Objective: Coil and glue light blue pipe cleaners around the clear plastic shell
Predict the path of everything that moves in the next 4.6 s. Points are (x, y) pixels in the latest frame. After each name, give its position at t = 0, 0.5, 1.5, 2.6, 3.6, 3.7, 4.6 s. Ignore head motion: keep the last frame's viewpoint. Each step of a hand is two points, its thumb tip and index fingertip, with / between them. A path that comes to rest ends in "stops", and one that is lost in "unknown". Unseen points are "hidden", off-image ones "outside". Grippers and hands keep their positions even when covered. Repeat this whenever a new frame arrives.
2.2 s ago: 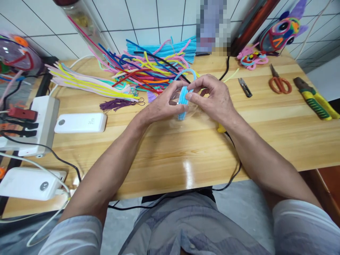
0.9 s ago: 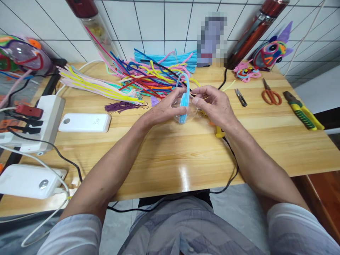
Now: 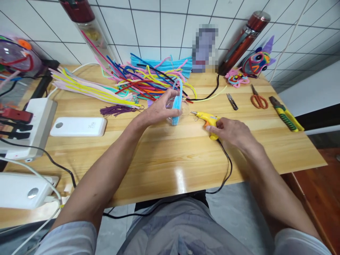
yellow hot glue gun: (209, 121) (221, 110) (213, 101) (207, 102) (205, 104) (206, 104) (214, 98)
right hand: (206, 126)/(216, 130) (217, 120)/(221, 119) (208, 113)/(208, 116) (204, 112)/(205, 116) (201, 114)/(202, 117) (202, 113)/(202, 117) (210, 107)/(207, 110)

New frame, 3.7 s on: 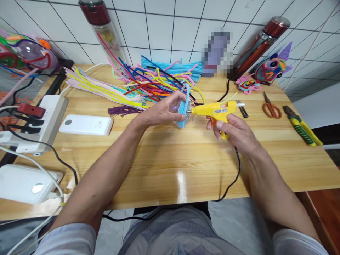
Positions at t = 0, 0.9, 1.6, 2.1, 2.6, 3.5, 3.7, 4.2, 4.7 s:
yellow hot glue gun: (217, 111) (226, 105) (232, 123) (223, 127) stops
left hand: (188, 120)/(186, 106) (188, 121)/(193, 96) (188, 121)/(189, 99) (189, 122)/(191, 100) (190, 123)/(195, 98) (190, 116)/(192, 100) stops
right hand: (212, 121)/(211, 124) (222, 115)/(217, 117) (226, 126)/(229, 124) (206, 110)/(210, 110) (183, 103)/(194, 103) (184, 101)/(195, 105) (183, 101)/(196, 105) (184, 100)/(195, 104) (185, 99)/(195, 102)

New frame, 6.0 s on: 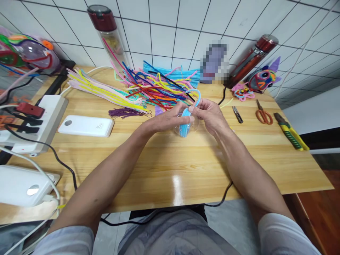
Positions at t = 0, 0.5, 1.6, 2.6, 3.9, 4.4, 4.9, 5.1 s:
yellow hot glue gun: (221, 131) (221, 131) (221, 131) (221, 131) (242, 116) (224, 110) (218, 111) (218, 111)
left hand: (192, 120)/(191, 113) (193, 118)/(194, 109) (192, 126)/(196, 111) (191, 118)/(194, 109) (188, 120)/(190, 107) (185, 119)/(189, 107) stops
right hand: (184, 109)/(192, 109) (186, 110)/(191, 109) (189, 110)/(193, 109) (187, 109)/(191, 108) (236, 124)/(231, 126) (217, 119)/(219, 125) (213, 120)/(216, 127) (212, 120)/(218, 127)

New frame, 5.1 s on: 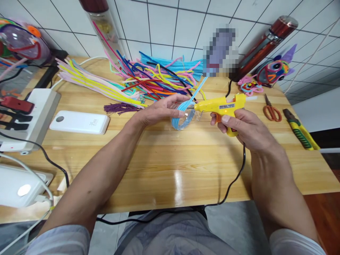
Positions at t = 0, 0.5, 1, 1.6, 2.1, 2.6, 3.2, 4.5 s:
clear plastic shell with light blue pipe cleaner: (182, 115) (183, 115) (182, 115) (182, 115) (183, 115) (185, 112) stops
yellow hot glue gun: (224, 107) (223, 107) (224, 106) (224, 106) (226, 105) (240, 111) (226, 132) (226, 132)
left hand: (186, 116)/(192, 103) (187, 116)/(192, 103) (186, 116)/(192, 103) (187, 116)/(192, 103) (186, 116)/(191, 103) (188, 115)/(191, 99) (193, 119)/(194, 101) (193, 120)/(197, 103)
right hand: (217, 117)/(222, 125) (217, 117)/(220, 124) (217, 117)/(218, 123) (216, 116)/(218, 123) (219, 116)/(219, 122) (237, 115)/(236, 123) (238, 127)/(244, 122) (193, 100)/(201, 103)

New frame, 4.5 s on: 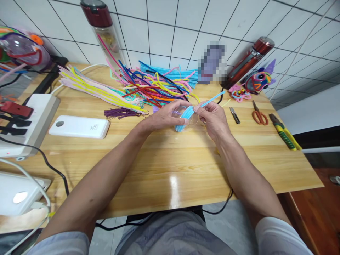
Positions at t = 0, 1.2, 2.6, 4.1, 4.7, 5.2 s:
clear plastic shell with light blue pipe cleaner: (185, 118) (186, 120) (187, 124) stops
yellow hot glue gun: (218, 151) (218, 151) (218, 151) (218, 151) (218, 151) (220, 132)
left hand: (190, 124)/(193, 108) (190, 116)/(189, 109) (199, 124)/(197, 118) (195, 122)/(197, 112) (196, 121)/(196, 111) (195, 121)/(194, 111)
right hand: (189, 106)/(197, 108) (189, 109)/(195, 110) (187, 111)/(192, 111) (189, 109)/(195, 112) (198, 112)/(204, 110) (214, 138)/(222, 142)

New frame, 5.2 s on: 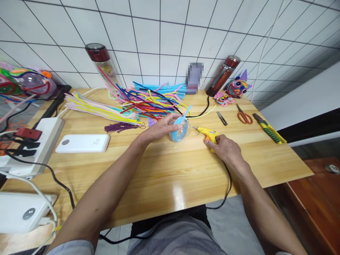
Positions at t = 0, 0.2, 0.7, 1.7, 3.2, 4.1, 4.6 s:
yellow hot glue gun: (210, 135) (216, 133) (215, 119) (204, 122) (204, 122) (214, 117) (216, 122)
right hand: (206, 141)/(214, 144) (212, 137)/(219, 141) (209, 126)/(204, 129) (199, 129)/(203, 137) (198, 129)/(204, 138) (209, 123)/(207, 127) (215, 126)/(214, 126)

